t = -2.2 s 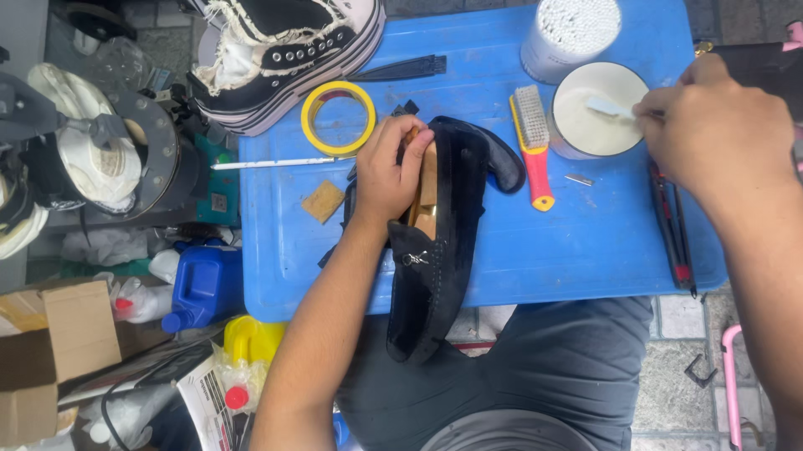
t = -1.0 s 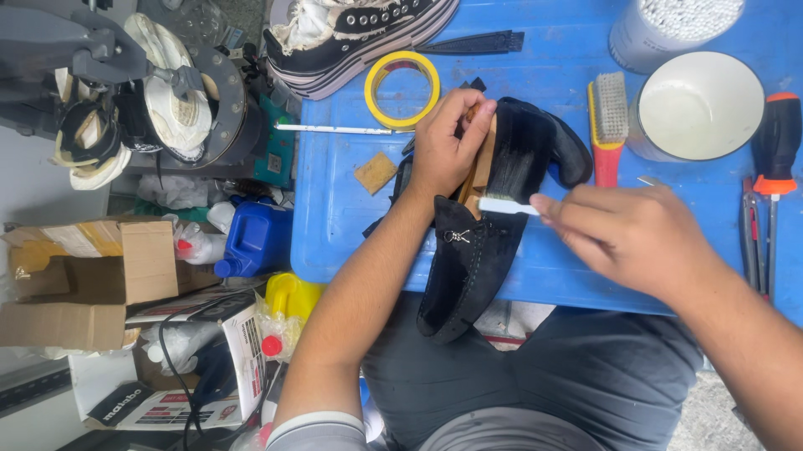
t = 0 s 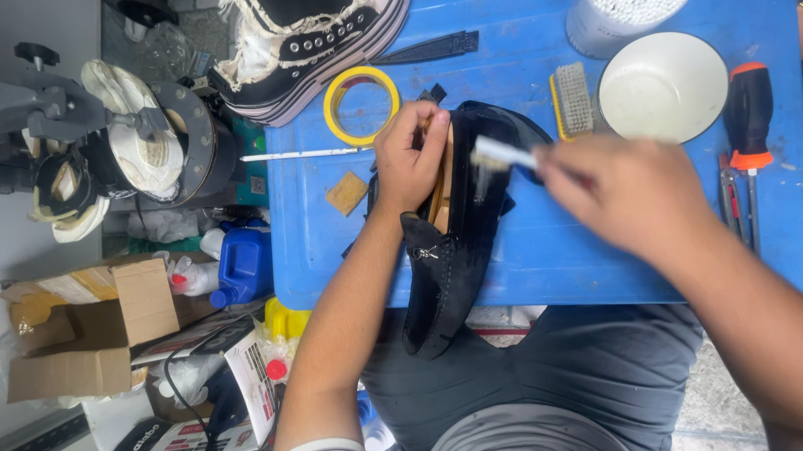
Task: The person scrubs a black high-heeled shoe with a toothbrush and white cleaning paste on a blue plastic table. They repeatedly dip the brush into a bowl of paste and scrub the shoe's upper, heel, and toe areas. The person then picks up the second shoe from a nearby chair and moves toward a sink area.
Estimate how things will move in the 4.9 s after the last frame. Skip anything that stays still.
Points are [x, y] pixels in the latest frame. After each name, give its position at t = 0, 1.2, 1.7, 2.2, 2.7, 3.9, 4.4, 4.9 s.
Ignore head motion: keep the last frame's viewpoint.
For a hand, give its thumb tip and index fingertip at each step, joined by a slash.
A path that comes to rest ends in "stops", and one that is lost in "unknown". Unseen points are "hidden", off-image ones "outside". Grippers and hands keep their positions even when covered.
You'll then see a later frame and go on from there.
black suede loafer with wooden shoe tree: [454, 231] [461, 227] [458, 225] [463, 207] stops
white toothbrush: [517, 157] [695, 95] [646, 108] [509, 159] [507, 190] [668, 93] [589, 159] [500, 235]
left hand: [442, 116]/[437, 118] [444, 121]/[448, 116] [445, 109]/[442, 110] [436, 99]/[426, 104] [428, 92]/[427, 96] [450, 196]/[441, 201] [439, 191]/[436, 196] [433, 187]/[436, 196]
right hand: [546, 172]/[546, 164] [725, 110]/[735, 93] [679, 109]/[686, 103] [545, 180]/[528, 161] [549, 208]/[538, 203] [698, 116]/[700, 96] [619, 183]/[617, 158] [527, 246]/[533, 246]

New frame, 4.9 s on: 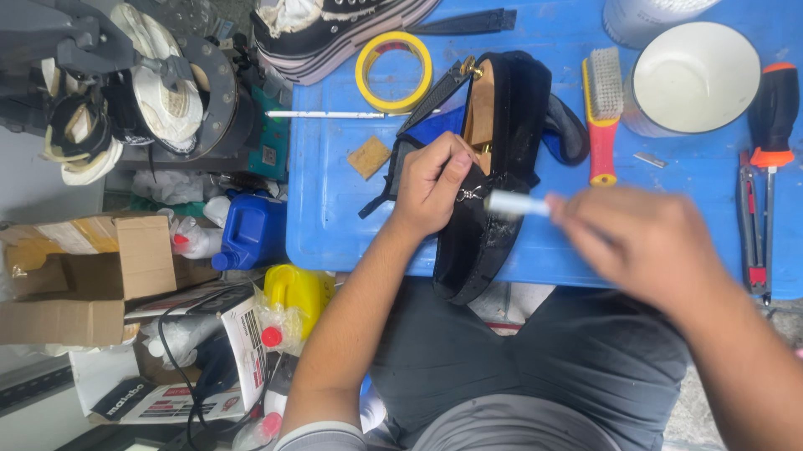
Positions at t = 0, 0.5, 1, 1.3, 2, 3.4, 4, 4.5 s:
black suede loafer with wooden shoe tree: [497, 175] [499, 172] [494, 156] [497, 126] [501, 122] [498, 127] stops
white toothbrush: [531, 207] [544, 208] [526, 238] [548, 239] [691, 88] [499, 262] [515, 262] [535, 234]
left hand: [467, 154]/[466, 166] [468, 146]/[462, 165] [462, 126]/[461, 146] [462, 98]/[465, 116] [483, 105]/[472, 115] [480, 105]/[467, 119] [484, 106]/[471, 118] [477, 101]/[467, 119]
right hand: [558, 219]/[564, 220] [562, 228]/[573, 233] [550, 251]/[556, 248] [584, 247]/[590, 238] [716, 125]/[717, 116] [523, 276]/[517, 259] [545, 265]/[539, 254] [554, 248]/[559, 242]

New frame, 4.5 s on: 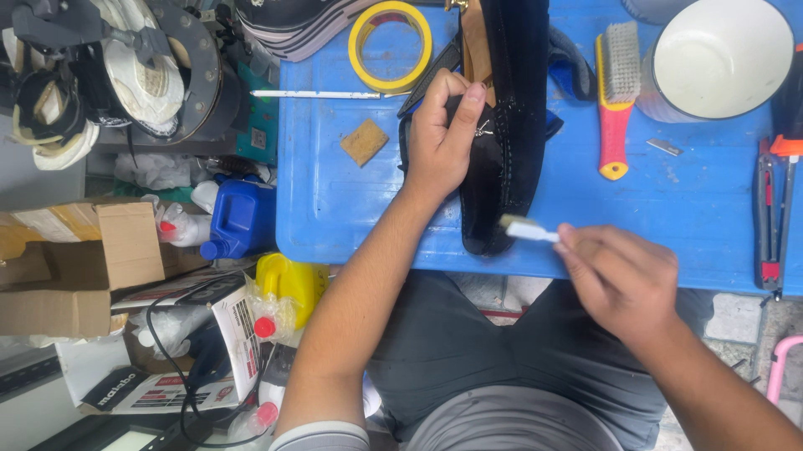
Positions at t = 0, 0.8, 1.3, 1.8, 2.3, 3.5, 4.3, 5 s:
black suede loafer with wooden shoe tree: [504, 120] [486, 153] [486, 156] [483, 154] [487, 156] [483, 155] [488, 159] [480, 157]
white toothbrush: [540, 233] [747, 74] [714, 54] [584, 85] [566, 130] [533, 122] [567, 40] [515, 164]
left hand: [478, 90]/[467, 109] [467, 134]/[435, 145] [461, 135]/[429, 142] [466, 138]/[431, 141] [469, 140]/[434, 143] [471, 139]/[433, 144] [476, 145]/[439, 149] [439, 104]/[441, 145]
right hand: [560, 248]/[565, 242] [736, 113]/[739, 107] [756, 70]/[752, 66] [603, 123]/[605, 110] [619, 159]/[601, 139] [574, 135]/[579, 127] [591, 69]/[592, 57] [558, 182]/[554, 168]

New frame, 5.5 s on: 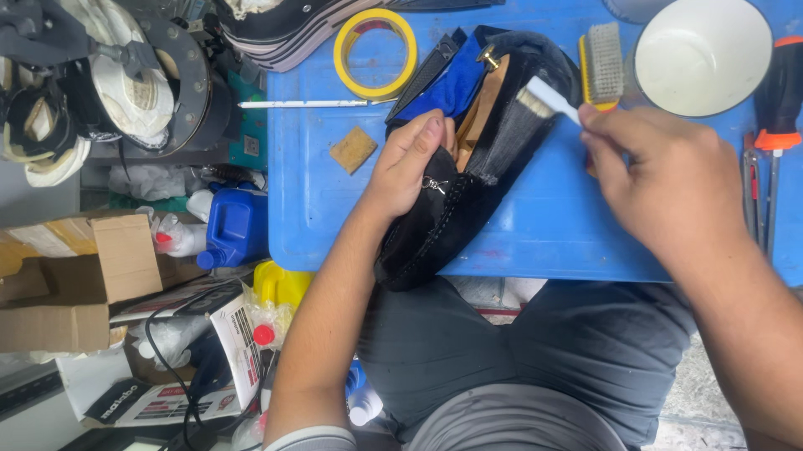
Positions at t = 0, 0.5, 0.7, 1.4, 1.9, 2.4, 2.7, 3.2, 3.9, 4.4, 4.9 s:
black suede loafer with wooden shoe tree: [472, 169] [476, 168] [474, 168] [474, 164] [472, 166] [470, 167] [477, 162] [486, 134] [487, 124] stops
white toothbrush: [560, 104] [543, 186] [740, 57] [638, 99] [537, 163] [526, 171] [540, 166] [675, 90] [496, 203] [520, 153] [517, 158]
left hand: [434, 121]/[442, 156] [430, 117]/[439, 155] [429, 115]/[435, 155] [425, 111]/[432, 151] [425, 114]/[432, 153] [426, 114]/[436, 153] [435, 115]/[444, 151] [428, 87]/[447, 121] [435, 81]/[450, 112] [432, 87]/[448, 114] [421, 79]/[440, 113]
right hand: [580, 149]/[583, 140] [578, 213]/[580, 201] [772, 101]/[768, 87] [680, 134]/[683, 109] [551, 197]/[552, 187] [544, 194]/[550, 183] [571, 195]/[581, 187] [703, 98]/[714, 89] [536, 219]/[531, 206] [551, 171]/[564, 171] [534, 172]/[536, 172]

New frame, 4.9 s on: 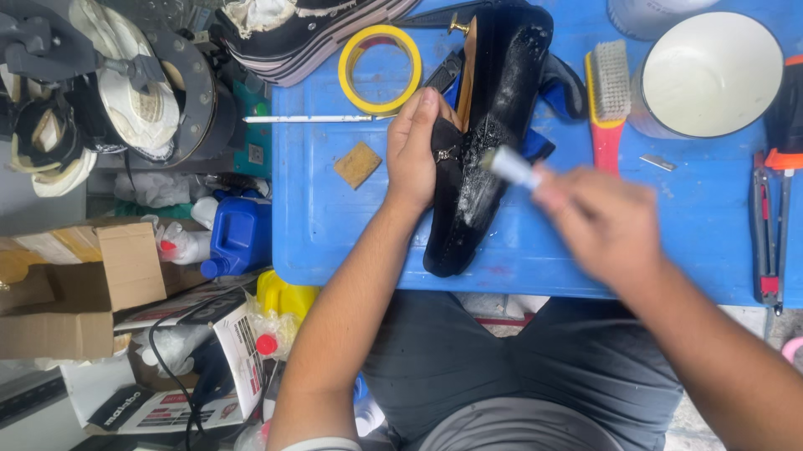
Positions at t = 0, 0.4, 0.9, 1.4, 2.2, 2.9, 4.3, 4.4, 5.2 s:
black suede loafer with wooden shoe tree: [487, 138] [482, 138] [480, 137] [482, 138] [478, 139] [493, 140] [507, 139] [506, 141] [520, 145]
white toothbrush: [522, 173] [521, 164] [719, 119] [703, 85] [502, 187] [551, 157] [501, 277] [512, 275] [540, 282]
left hand: [426, 92]/[445, 125] [422, 93]/[439, 124] [422, 89]/[438, 125] [445, 103]/[425, 126] [448, 110]/[421, 124] [443, 118]/[442, 129] [477, 119]/[460, 134] [476, 119]/[458, 134] [490, 115]/[473, 138]
right hand: [539, 187]/[541, 186] [538, 186]/[541, 174] [724, 175]/[749, 154] [749, 89]/[749, 89] [524, 206]/[531, 197] [583, 184]/[590, 177] [538, 282]/[538, 269] [537, 287]/[538, 274] [563, 291]/[575, 288]

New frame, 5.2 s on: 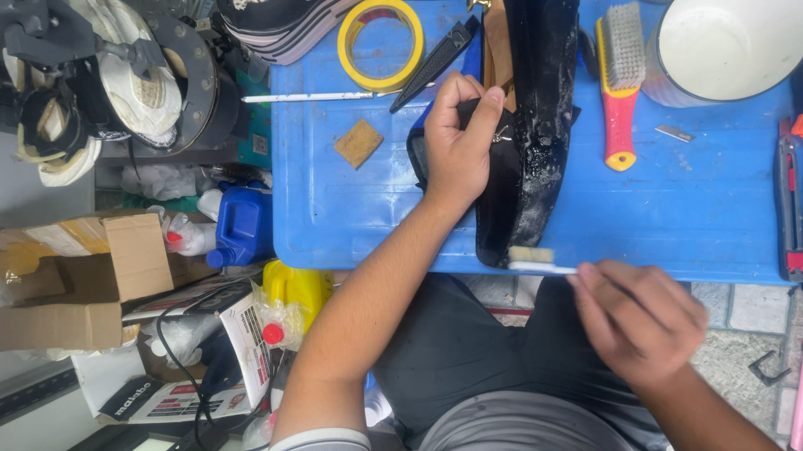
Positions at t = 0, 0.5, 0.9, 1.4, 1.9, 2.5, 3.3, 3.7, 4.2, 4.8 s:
black suede loafer with wooden shoe tree: [529, 125] [529, 124] [526, 120] [522, 124] [522, 122] [520, 125] [476, 148] [478, 145] [478, 152] [472, 150]
white toothbrush: [550, 268] [513, 281] [528, 266] [560, 149] [547, 250] [536, 269] [541, 160] [558, 109] [577, 78] [526, 56]
left hand: [498, 94]/[480, 118] [497, 93]/[481, 118] [489, 91]/[476, 116] [493, 96]/[479, 118] [492, 91]/[477, 116] [486, 93]/[474, 119] [458, 113]/[420, 131] [463, 115]/[421, 127] [456, 123]/[471, 89] [457, 120]/[477, 69]
right hand: [575, 277]/[587, 273] [540, 289]/[549, 284] [562, 269]/[574, 259] [593, 153]/[612, 151] [578, 250]/[596, 244] [563, 276]/[573, 262] [554, 188]/[565, 185] [578, 132]/[587, 135] [599, 112]/[610, 105] [570, 83]/[582, 73]

